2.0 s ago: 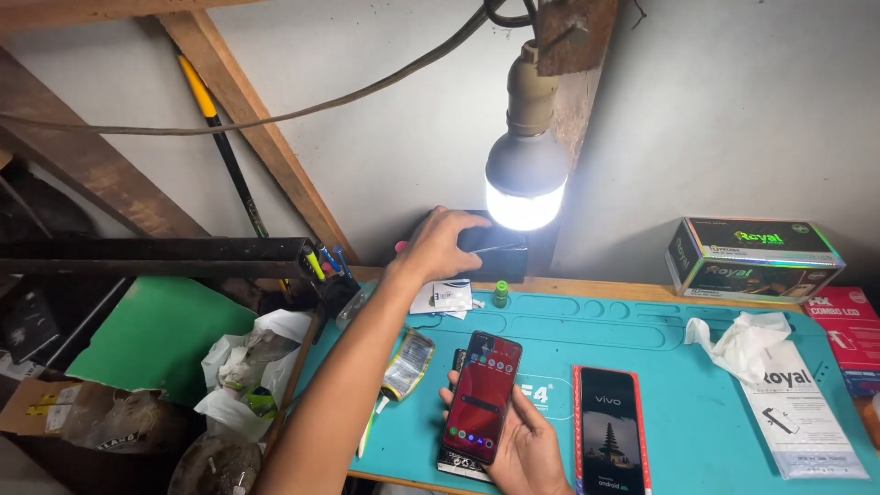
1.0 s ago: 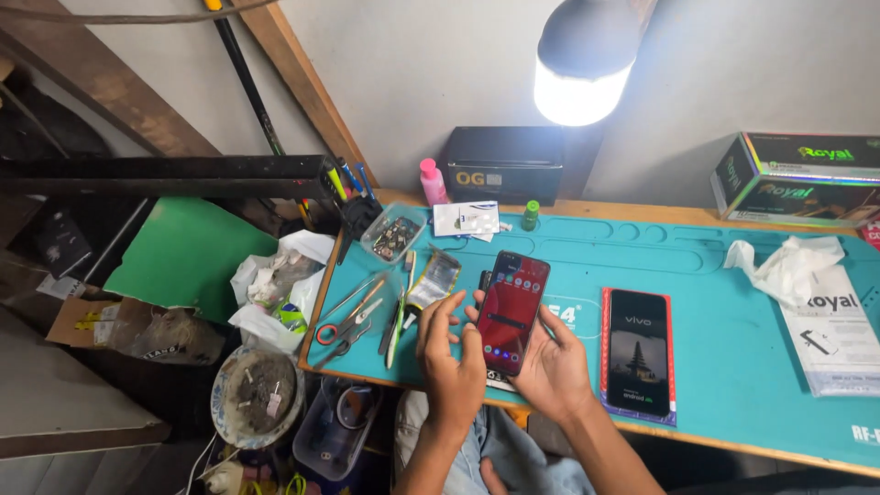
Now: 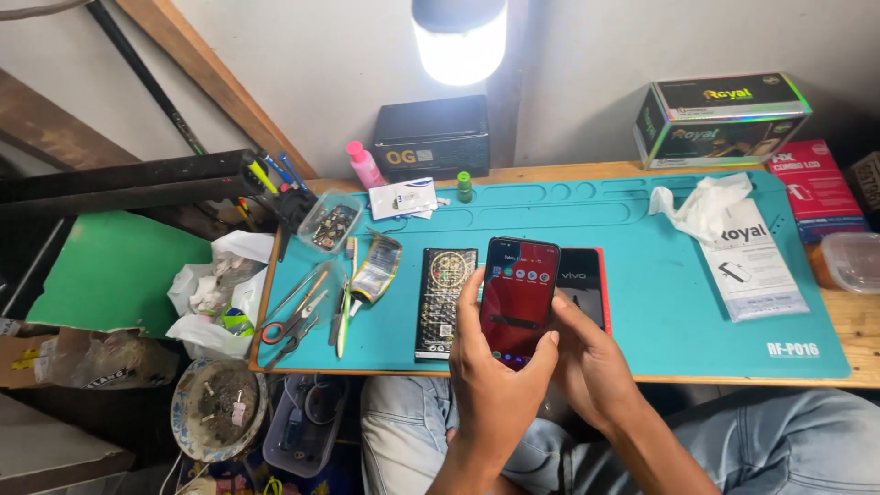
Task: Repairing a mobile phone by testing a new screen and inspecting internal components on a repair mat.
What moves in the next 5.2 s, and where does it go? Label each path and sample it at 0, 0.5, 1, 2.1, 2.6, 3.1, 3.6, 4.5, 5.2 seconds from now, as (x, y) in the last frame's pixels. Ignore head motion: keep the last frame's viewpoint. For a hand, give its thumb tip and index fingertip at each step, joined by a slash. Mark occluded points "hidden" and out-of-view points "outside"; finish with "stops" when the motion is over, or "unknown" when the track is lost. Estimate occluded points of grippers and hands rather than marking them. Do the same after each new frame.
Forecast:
Realme phone with exposed battery: (517, 302) (544, 333) (538, 344) (544, 333) (545, 332) (543, 324) (566, 298) (583, 280) (516, 307)
left hand: (547, 339)/(481, 270) (555, 356)/(537, 289) (532, 361)/(548, 305) (574, 376)/(530, 277) (574, 377)/(531, 276) (572, 370)/(527, 270) (603, 333)/(559, 242) (628, 312)/(580, 222) (546, 341)/(506, 254)
right hand: (557, 304)/(522, 280) (583, 331)/(557, 303) (564, 346)/(550, 311) (578, 355)/(570, 323) (578, 353)/(570, 322) (578, 346)/(569, 314) (597, 317)/(584, 288) (611, 301)/(596, 274) (551, 326)/(541, 300)

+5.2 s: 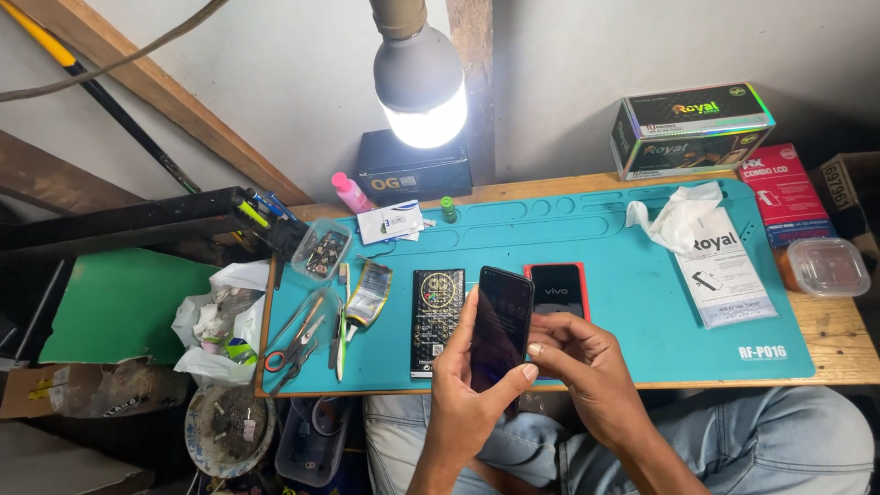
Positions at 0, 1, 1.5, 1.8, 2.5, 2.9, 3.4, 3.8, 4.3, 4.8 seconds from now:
Realme phone with exposed battery: (500, 337) (515, 343) (514, 350) (527, 352) (518, 365) (475, 359) (472, 358) (485, 357) (499, 353) (490, 352)
Vivo smartphone: (557, 293) (557, 293) (557, 293) (557, 293) (557, 293) (560, 317) (568, 307) (588, 305) (602, 303) (610, 315)
red screen protector package: (583, 294) (583, 294) (583, 294) (583, 294) (583, 294) (534, 315) (544, 304) (562, 304) (576, 304) (589, 332)
left hand: (527, 375)/(487, 289) (522, 357)/(501, 305) (505, 368)/(494, 315) (490, 362)/(500, 324) (489, 369)/(510, 337) (447, 362)/(467, 330) (445, 364)/(464, 332) (459, 363)/(476, 331) (472, 358)/(484, 329) (461, 355)/(476, 329)
right hand: (536, 351)/(526, 325) (548, 348)/(535, 317) (553, 351)/(538, 323) (567, 348)/(550, 322) (560, 381)/(546, 339) (522, 346)/(599, 288) (546, 343)/(598, 281) (570, 348)/(612, 283) (585, 346)/(628, 284) (773, 265)/(859, 237)

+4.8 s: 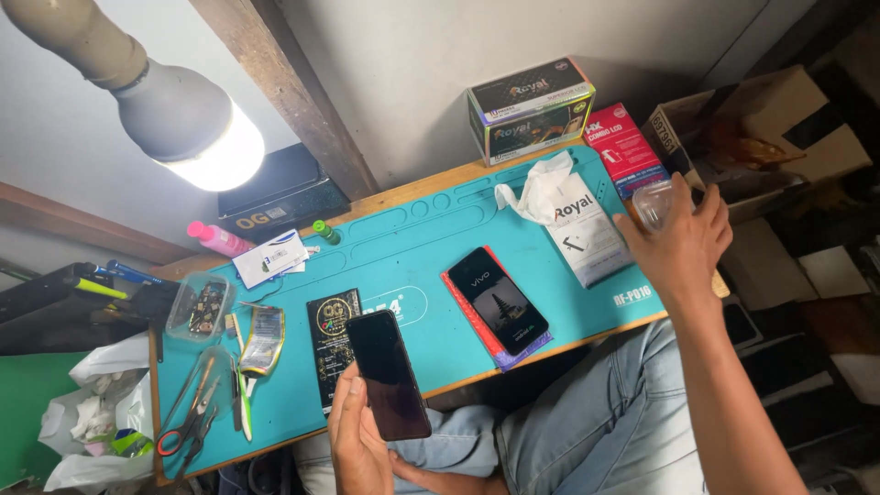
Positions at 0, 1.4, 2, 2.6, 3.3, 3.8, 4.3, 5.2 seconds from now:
Realme phone with exposed battery: (388, 375) (361, 361) (348, 358) (356, 352) (349, 353) (354, 350) (391, 339) (461, 355)
Vivo smartphone: (498, 301) (498, 301) (481, 295) (490, 287) (658, 227) (658, 229) (658, 245) (658, 245)
red screen protector package: (483, 323) (483, 323) (460, 307) (465, 291) (628, 231) (627, 229) (637, 260) (637, 260)
lidded plastic tub with orange contents: (657, 206) (505, 92) (500, 86) stops
left hand: (355, 389)/(370, 355) (319, 376)/(345, 348) (305, 373)/(334, 341) (314, 367)/(334, 336) (306, 365)/(337, 342) (312, 360)/(344, 338) (380, 356)/(379, 322) (372, 367)/(345, 341)
right hand: (621, 221)/(677, 180) (480, 110)/(507, 77) (464, 334)/(505, 270) (484, 321)/(509, 265) (645, 259)/(682, 206) (638, 258)/(679, 215) (438, 331)/(416, 315) (487, 311)/(437, 314)

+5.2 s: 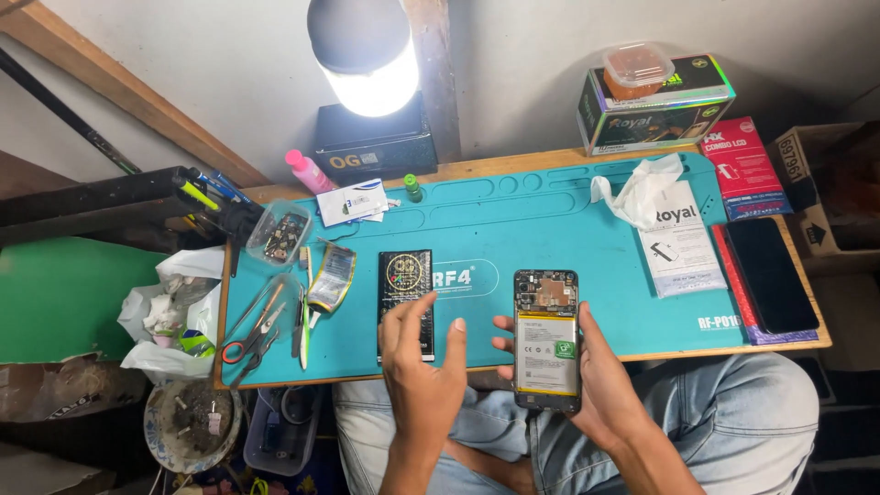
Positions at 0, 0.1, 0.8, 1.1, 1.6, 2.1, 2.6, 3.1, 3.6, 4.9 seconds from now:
Realme phone with exposed battery: (547, 340) (557, 344) (596, 336) (553, 328) (533, 325) (538, 338) (542, 357) (547, 362) (549, 362) (542, 343)
flat black and gold OG packet: (406, 302) (409, 306) (512, 304) (516, 296) (531, 269) stops
left hand: (458, 328)/(437, 297) (437, 330)/(403, 297) (494, 321)/(478, 288) (500, 318)/(494, 299) (515, 328)/(503, 300) (526, 335)/(508, 303) (527, 357)/(527, 333) (530, 364)/(527, 336) (534, 369)/(529, 339) (526, 345)/(524, 319)
right hand: (588, 302)/(528, 294) (600, 310)/(544, 305) (604, 334)/(597, 304) (564, 326)/(558, 297) (547, 329)/(543, 293) (575, 331)/(549, 305) (587, 335)/(564, 318) (592, 336)/(572, 335) (599, 335)/(581, 314) (570, 344)/(561, 292)

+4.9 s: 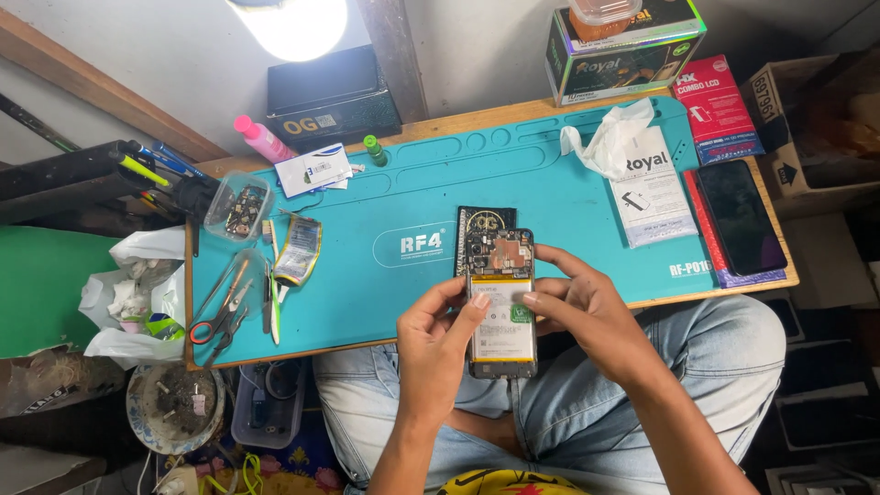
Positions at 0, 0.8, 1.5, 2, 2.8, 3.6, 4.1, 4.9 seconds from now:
Realme phone with exposed battery: (500, 302) (484, 263) (486, 258) (487, 258) (487, 259) (484, 241) stops
Vivo smartphone: (740, 217) (740, 217) (751, 197) (746, 194) (746, 203) (540, 310) (507, 327) (508, 319)
left hand: (483, 306)/(480, 280) (472, 259)/(460, 245) (465, 260)/(461, 251) (469, 262)/(464, 251) (468, 265)/(464, 254) (484, 267)/(505, 246) (455, 275)/(485, 258) (464, 281)/(480, 258)
right hand: (528, 301)/(519, 250) (509, 292)/(513, 249) (718, 225)/(776, 198) (718, 218)/(781, 201) (716, 222)/(782, 194) (558, 319)/(541, 262) (552, 316)/(518, 282) (550, 311)/(515, 275)

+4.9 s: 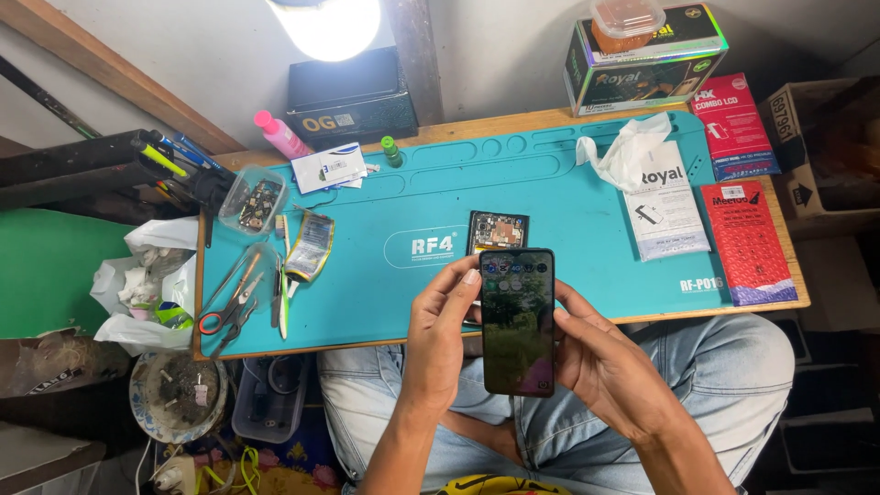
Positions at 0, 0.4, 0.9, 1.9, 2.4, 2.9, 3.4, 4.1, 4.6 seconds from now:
Vivo smartphone: (518, 322) (530, 306) (534, 298) (480, 325) (385, 356) (468, 263) (364, 356) (343, 295) (346, 294)
neon yellow charging cable: (245, 470) (245, 470) (245, 470) (245, 470) (245, 470) outside outside outside outside
left hand: (475, 281)/(492, 259) (502, 324)/(502, 273) (507, 340)/(504, 275) (459, 364)/(448, 307) (271, 481)/(269, 468) outside outside (310, 408)/(331, 394) (324, 390)/(342, 383)
right hand: (560, 316)/(525, 279) (576, 302)/(543, 265) (578, 297)/(549, 256) (513, 316)/(483, 277) (402, 351)/(375, 319) (493, 220)/(467, 211) (387, 350)/(366, 321) (367, 287)/(345, 264) (371, 291)/(351, 263)

